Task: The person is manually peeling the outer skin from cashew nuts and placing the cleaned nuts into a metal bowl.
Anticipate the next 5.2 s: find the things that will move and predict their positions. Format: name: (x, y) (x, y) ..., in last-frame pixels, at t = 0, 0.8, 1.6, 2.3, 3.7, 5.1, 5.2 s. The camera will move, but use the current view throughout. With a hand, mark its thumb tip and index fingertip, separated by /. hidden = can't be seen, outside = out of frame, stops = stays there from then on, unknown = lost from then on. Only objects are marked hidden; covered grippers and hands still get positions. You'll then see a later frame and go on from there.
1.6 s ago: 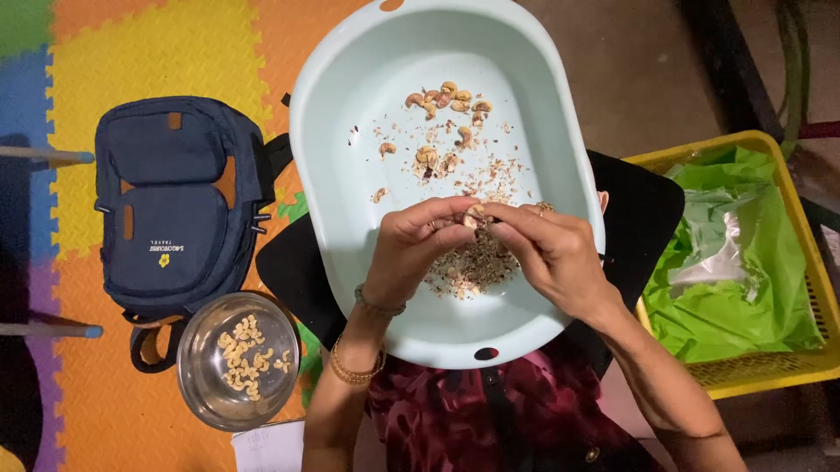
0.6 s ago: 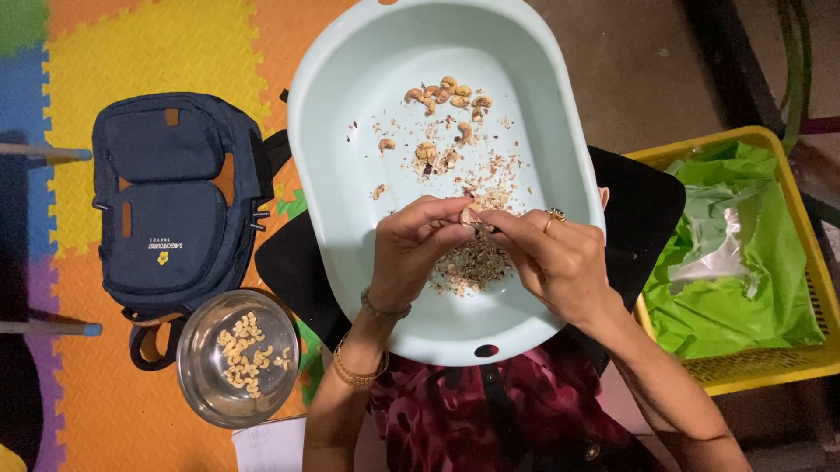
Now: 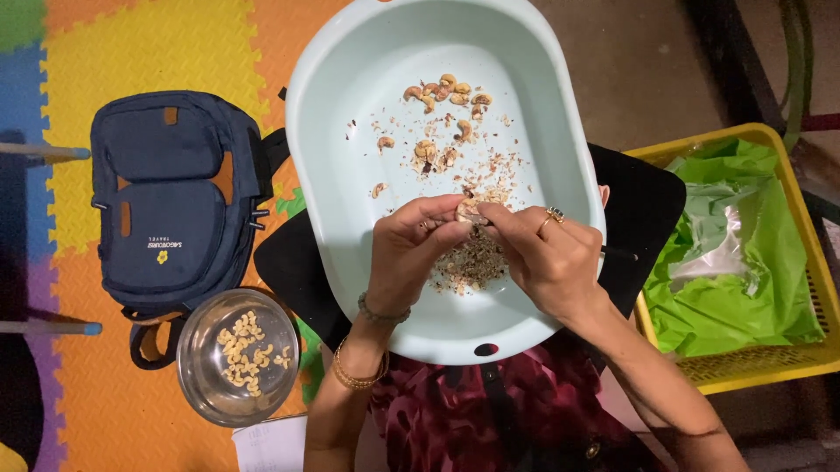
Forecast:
right hand: (497, 219)/(485, 210) (499, 234)/(483, 219) (489, 238)/(477, 226) (488, 223)/(476, 213) (483, 226)/(475, 222) (491, 227)/(473, 215) (491, 228)/(467, 211)

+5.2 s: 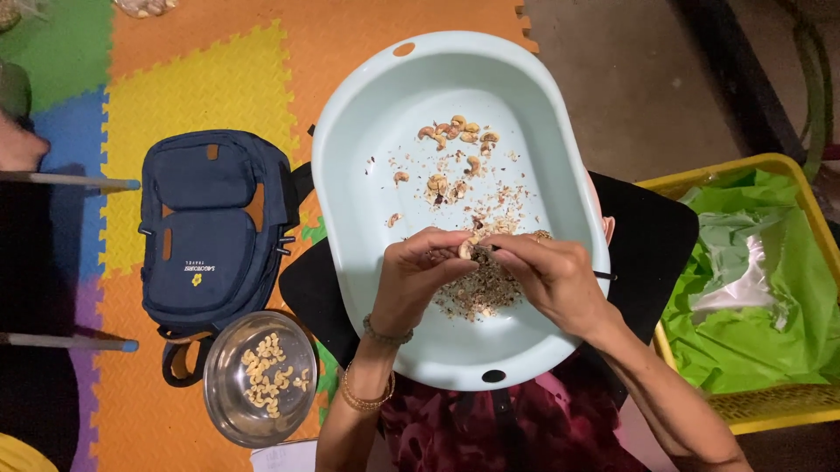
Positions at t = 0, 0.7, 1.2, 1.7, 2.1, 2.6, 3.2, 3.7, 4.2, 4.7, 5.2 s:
cashew nut: (467, 248) (466, 251) (464, 255) (473, 254) (484, 244) (486, 243) (486, 240) (485, 243) (485, 241) (482, 243) (483, 249)
small black-handled peeling knife: (488, 248) (493, 252) (485, 263) (488, 257) (503, 248) (521, 240) (510, 249) (523, 243) (508, 253) (501, 252) (496, 248)
left hand: (474, 268)/(469, 238) (472, 272)/(470, 241) (468, 274)/(467, 247) (479, 268)/(479, 245) (489, 262)/(492, 234) (490, 262)/(487, 230) (489, 264)/(488, 231) (488, 267)/(489, 236) (488, 262)/(482, 227) (489, 263)/(485, 231) (482, 265)/(488, 240)
right hand: (500, 253)/(477, 237) (511, 260)/(485, 242) (498, 270)/(488, 257) (508, 258)/(498, 251) (524, 254)/(512, 243) (541, 248)/(527, 232) (532, 252)/(521, 240) (537, 248)/(522, 235) (527, 258)/(517, 244) (525, 253)/(513, 244) (524, 242)/(509, 233)

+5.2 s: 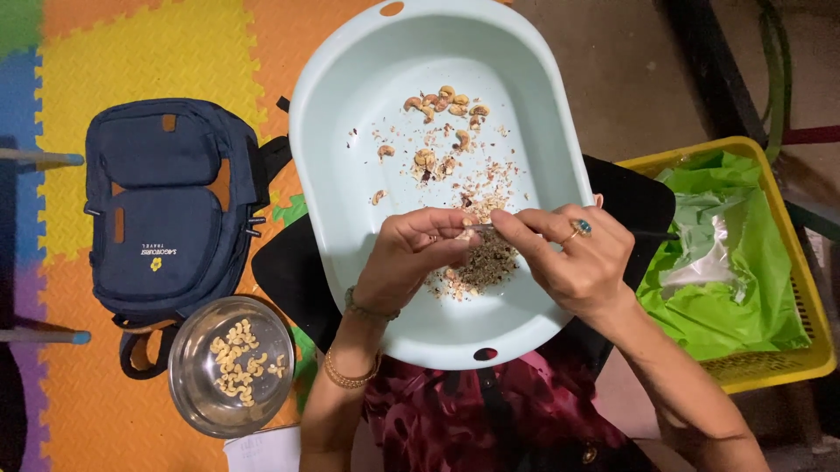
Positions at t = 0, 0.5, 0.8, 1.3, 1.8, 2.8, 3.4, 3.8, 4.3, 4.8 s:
cashew nut: (467, 229) (472, 230) (472, 224) (469, 225) (467, 225) (471, 208) (473, 210) (478, 228) (476, 221) (464, 213)
small black-handled peeling knife: (483, 228) (494, 235) (493, 234) (487, 236) (483, 236) (486, 221) (490, 217) (505, 203) (503, 200) (492, 221)
left hand: (466, 246)/(473, 221) (474, 252)/(474, 215) (477, 244)/(473, 209) (467, 248)/(468, 215) (464, 248)/(467, 217) (464, 228)/(468, 206) (467, 230)/(470, 203) (469, 244)/(478, 224) (476, 233)/(478, 210) (467, 226)/(459, 201)
right hand: (512, 222)/(497, 213) (511, 238)/(500, 223) (511, 240)/(499, 224) (509, 231)/(498, 226) (506, 230)/(493, 220) (505, 224)/(496, 215) (512, 218)/(499, 208) (519, 214)/(507, 199) (491, 225)/(486, 214) (512, 228)/(504, 219)

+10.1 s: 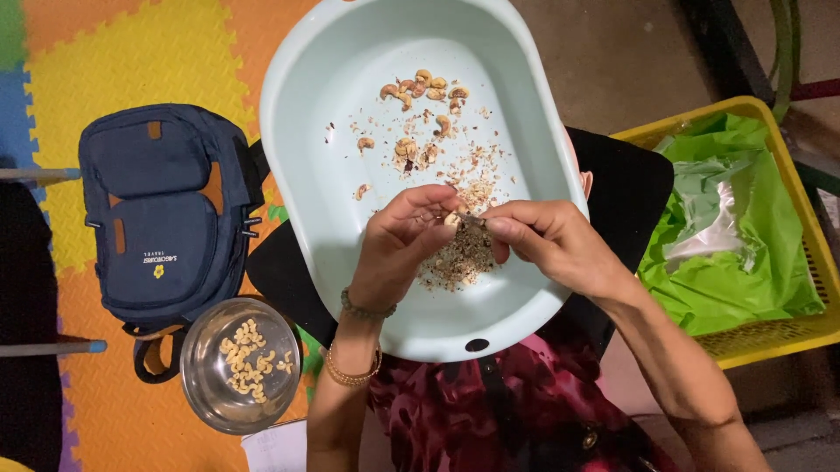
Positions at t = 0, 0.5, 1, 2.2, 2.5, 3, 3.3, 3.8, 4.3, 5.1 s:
left hand: (451, 232)/(449, 194) (454, 239)/(462, 208) (451, 244)/(455, 214) (452, 243)/(452, 216) (452, 244)/(452, 214) (439, 233)/(450, 209) (443, 231)/(451, 203) (447, 232)/(444, 203) (448, 230)/(438, 195) (450, 230)/(440, 196)
right hand: (497, 222)/(474, 233) (508, 242)/(482, 235) (501, 237)/(485, 217) (489, 228)/(477, 226) (492, 222)/(480, 222) (499, 228)/(484, 212) (495, 231)/(482, 219) (493, 220)/(487, 225) (501, 227)/(492, 217) (506, 229)/(492, 218)

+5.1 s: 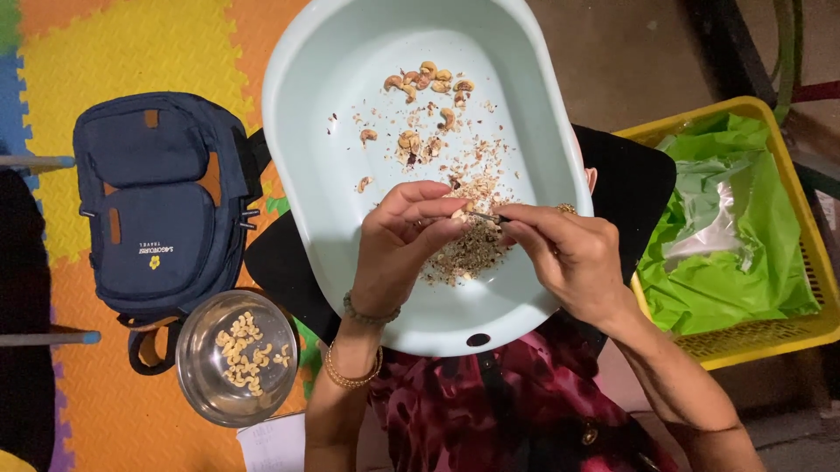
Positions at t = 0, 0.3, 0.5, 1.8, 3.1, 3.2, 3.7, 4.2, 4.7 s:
small black-handled peeling knife: (492, 218) (494, 218) (494, 220) (506, 234) (517, 208) (518, 214) (498, 215) stops
left hand: (456, 225)/(446, 190) (457, 226)/(446, 193) (457, 228)/(448, 194) (463, 230)/(468, 211) (465, 212)/(471, 197) (462, 213)/(470, 194) stops
right hand: (512, 225)/(499, 214) (510, 225)/(496, 214) (511, 226)/(497, 216) (481, 240)/(481, 224) (519, 220)/(509, 203) (529, 223)/(511, 205) (518, 229)/(502, 205) stops

